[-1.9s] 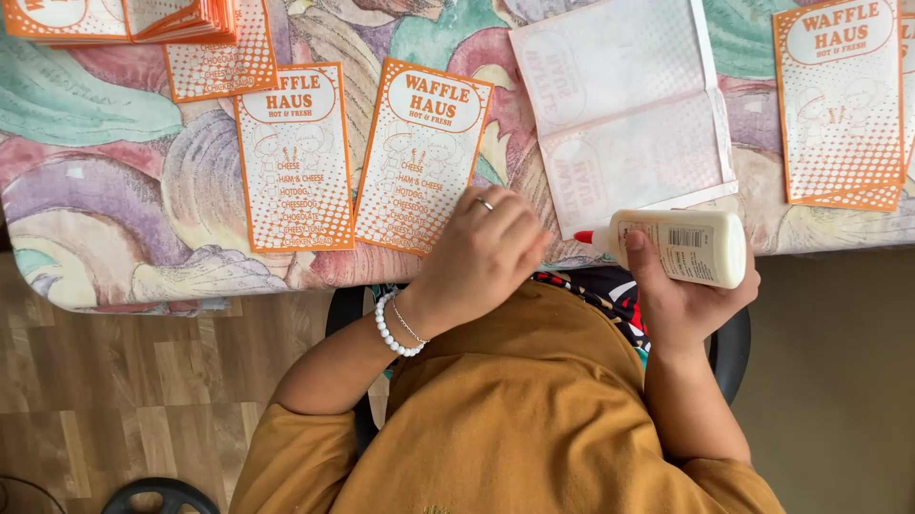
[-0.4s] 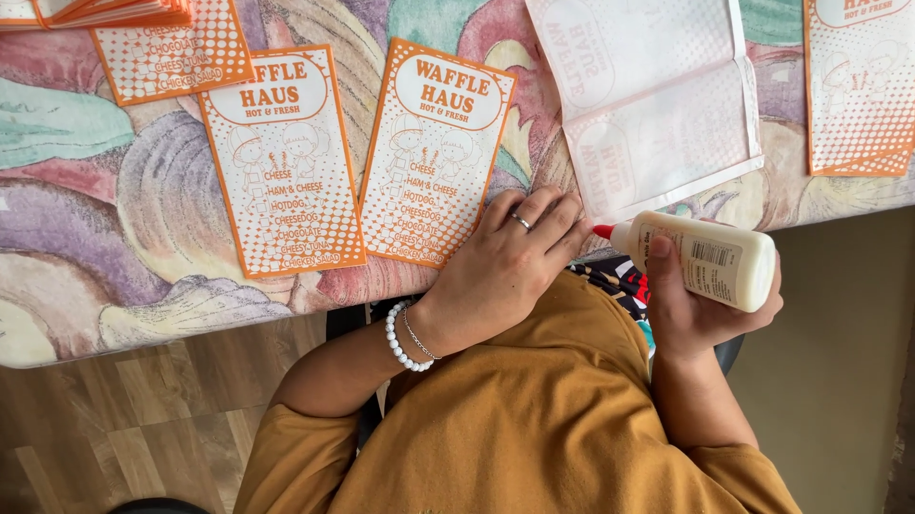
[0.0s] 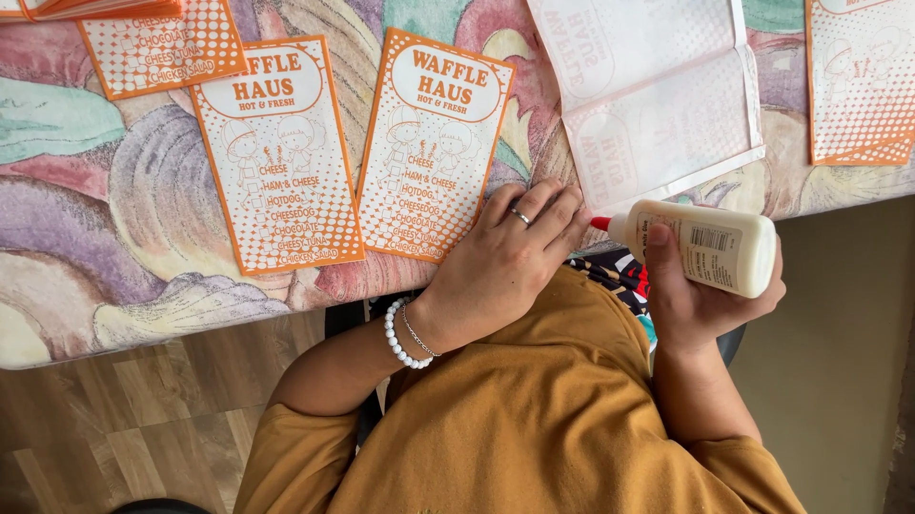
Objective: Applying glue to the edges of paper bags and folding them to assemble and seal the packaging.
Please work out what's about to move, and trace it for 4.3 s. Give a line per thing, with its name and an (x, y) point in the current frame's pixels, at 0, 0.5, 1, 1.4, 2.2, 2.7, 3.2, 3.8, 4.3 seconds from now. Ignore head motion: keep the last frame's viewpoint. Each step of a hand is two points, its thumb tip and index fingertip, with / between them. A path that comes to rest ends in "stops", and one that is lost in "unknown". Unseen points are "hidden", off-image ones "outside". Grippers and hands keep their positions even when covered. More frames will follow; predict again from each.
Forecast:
white glue bottle with red tip: (696, 246) (710, 242) (746, 236) (751, 231) (827, 206) (850, 205) (869, 192) (881, 194) outside
left hand: (563, 248)/(585, 208) (563, 246)/(587, 206) (554, 245)/(585, 206) (560, 247)/(592, 206) (561, 246)/(592, 207) (560, 244)/(592, 205) (564, 243)/(592, 204) (565, 241)/(595, 203) (591, 174)/(575, 188)
right hand: (660, 235)/(763, 248) (676, 233)/(776, 254) (707, 219)/(815, 253) (710, 216)/(815, 245) (802, 188)/(901, 221) (830, 187)/outside (868, 166)/(913, 190) (868, 174)/outside outside

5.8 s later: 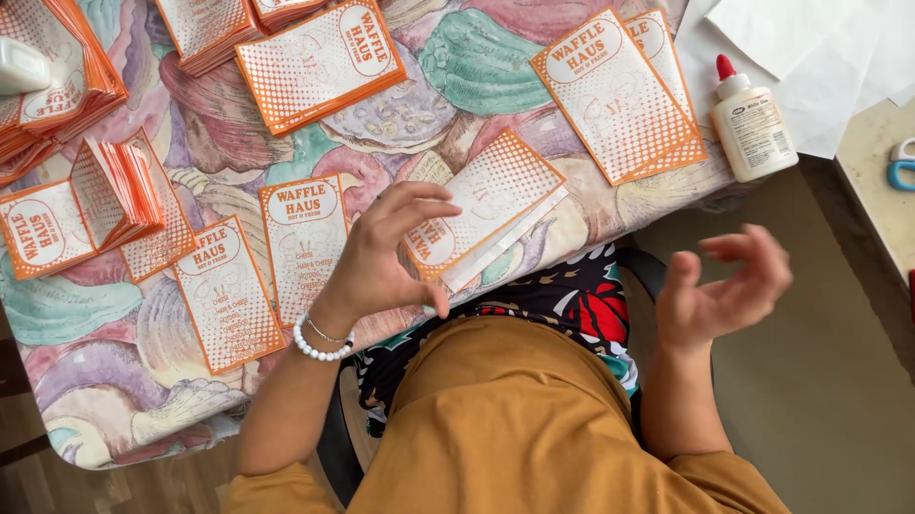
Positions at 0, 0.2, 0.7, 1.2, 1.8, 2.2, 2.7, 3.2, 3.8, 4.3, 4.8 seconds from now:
orange and white Waffle Haus paper bag: (483, 208) (489, 211) (519, 216) (500, 270) (499, 267) (498, 270) (471, 262) (475, 272) (489, 276) (518, 258) (519, 261)
left hand: (451, 317)/(457, 215) (453, 225)/(430, 179) (482, 259)/(461, 248) (436, 259)/(425, 244) (418, 261)/(419, 257) (412, 262)/(419, 249) (385, 265)/(391, 258) (436, 303)/(431, 291) (402, 282)/(408, 270) (396, 268)/(401, 258) (395, 269)/(402, 260)
right hand: (686, 258)/(744, 237) (601, 246)/(650, 215) (545, 245)/(635, 140) (511, 267)/(604, 156) (546, 244)/(636, 175) (547, 233)/(620, 167) (483, 224)/(494, 229) (460, 271)/(457, 262) (524, 269)/(545, 182) (591, 225)/(675, 140) (595, 222)/(687, 139)

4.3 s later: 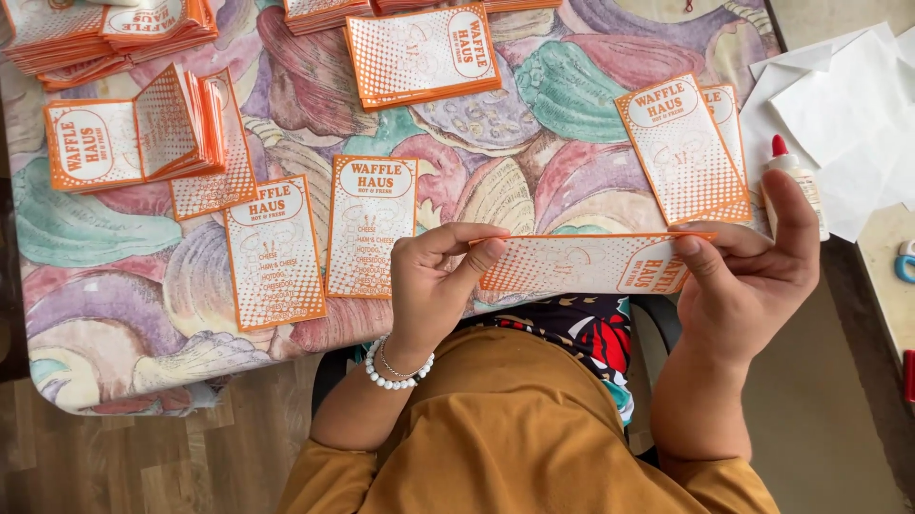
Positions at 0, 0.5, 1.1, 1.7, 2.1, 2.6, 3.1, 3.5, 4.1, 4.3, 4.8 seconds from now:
orange and white Waffle Haus paper bag: (589, 264) (590, 267) (586, 260) (586, 266) (573, 254) (558, 258) (541, 229) (549, 244) (580, 182) (589, 176) (692, 144)
left hand: (502, 243)/(503, 236) (501, 245)/(504, 239) (498, 236)/(493, 235) (494, 239)/(492, 238) (502, 238)/(499, 238) (497, 239)/(502, 241) (471, 209)/(477, 207) (484, 223)/(486, 221) (515, 259)/(511, 245) (520, 255)/(520, 239) (410, 300)/(405, 268)
right hand: (683, 242)/(775, 182) (685, 241)/(786, 183) (681, 233)/(764, 183) (694, 234)/(784, 191) (624, 240)/(728, 193) (590, 230)/(595, 238) (658, 216)/(678, 168) (605, 195)/(639, 154) (599, 229)/(624, 186) (605, 216)/(639, 169) (745, 142)/(774, 98)

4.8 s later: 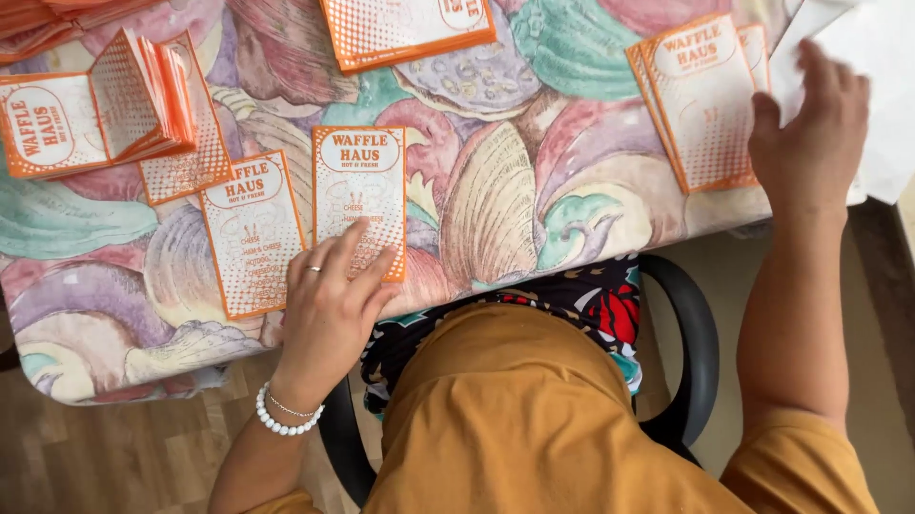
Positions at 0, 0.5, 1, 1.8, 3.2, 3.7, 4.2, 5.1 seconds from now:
white glue bottle with red tip: (819, 164) (819, 164) (819, 164) (819, 164) (816, 164) (759, 205) (692, 254) (548, 248)
orange and white Waffle Haus paper bag: (359, 203) (384, 185) (500, 176) (525, 177) (542, 154) stops
left hand: (397, 287)/(390, 254) (434, 240)/(439, 236) (534, 238)/(531, 189) (524, 240)/(511, 233) (457, 250)/(471, 229) (443, 233)/(441, 245) (453, 258)/(484, 234) (452, 266)/(467, 256)
right hand: (767, 99)/(805, 45) (646, 179)/(656, 157) (541, 229)/(545, 203) (544, 230)/(566, 201) (762, 196)/(848, 153) unknown

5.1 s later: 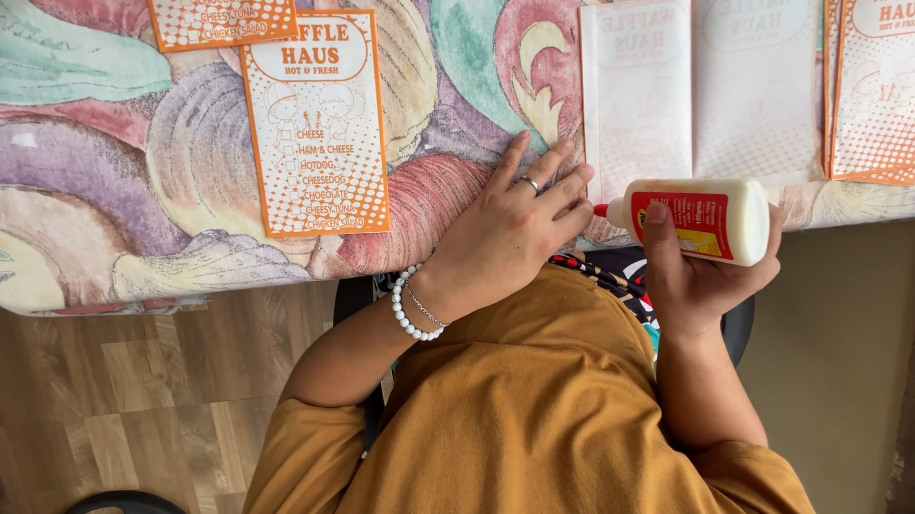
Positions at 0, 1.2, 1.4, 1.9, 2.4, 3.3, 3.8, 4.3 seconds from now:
white glue bottle with red tip: (693, 220) (711, 224) (784, 216) (808, 216) (795, 222) (708, 227) (727, 227) (705, 227)
right hand: (660, 216)/(769, 214) (686, 212)/(789, 225) (754, 204)/(855, 231) (784, 199)/(884, 233) (769, 209)/(871, 248) (677, 220)/(780, 225) (699, 219)/(803, 228) (680, 218)/(784, 227)

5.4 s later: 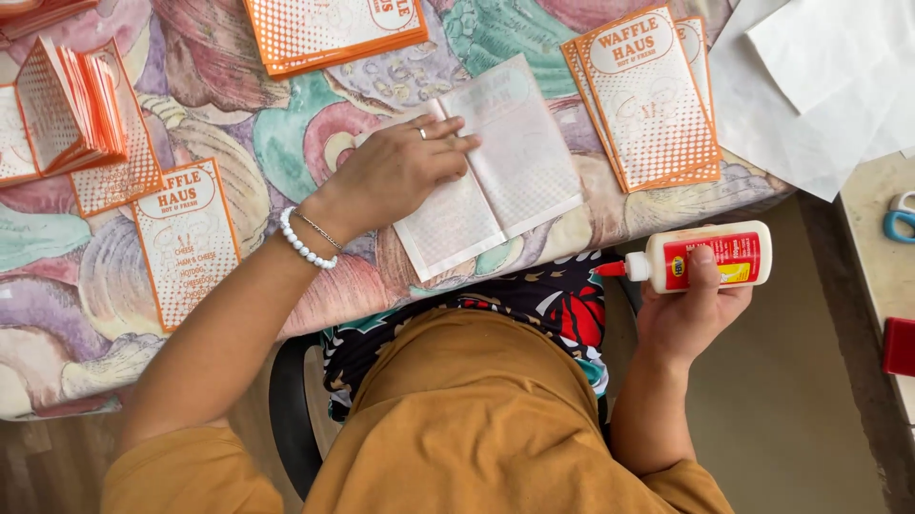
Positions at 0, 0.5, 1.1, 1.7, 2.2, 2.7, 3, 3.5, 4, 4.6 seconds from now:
white glue bottle with red tip: (701, 258) (707, 254) (722, 243) (569, 254) (519, 263) (528, 262) (514, 273) (570, 255) (612, 249) (646, 229)
orange and white Waffle Haus paper bag: (476, 168) (436, 154) (460, 151) (452, 157) stops
left hand: (452, 173)/(455, 172) (392, 178)/(399, 175) (444, 226)/(445, 203) (407, 271)/(416, 253) (396, 294)/(419, 262) (393, 296)/(414, 264) (394, 296)/(413, 264) (396, 292)/(410, 265) stops
right hand: (704, 248)/(706, 254) (711, 244)/(714, 250) (721, 231)/(732, 236) (537, 249)/(588, 230) (497, 263)/(554, 244) (497, 254)/(556, 248) (491, 265)/(550, 252) (548, 246)/(614, 242) (594, 239)/(660, 246) (632, 213)/(687, 215)

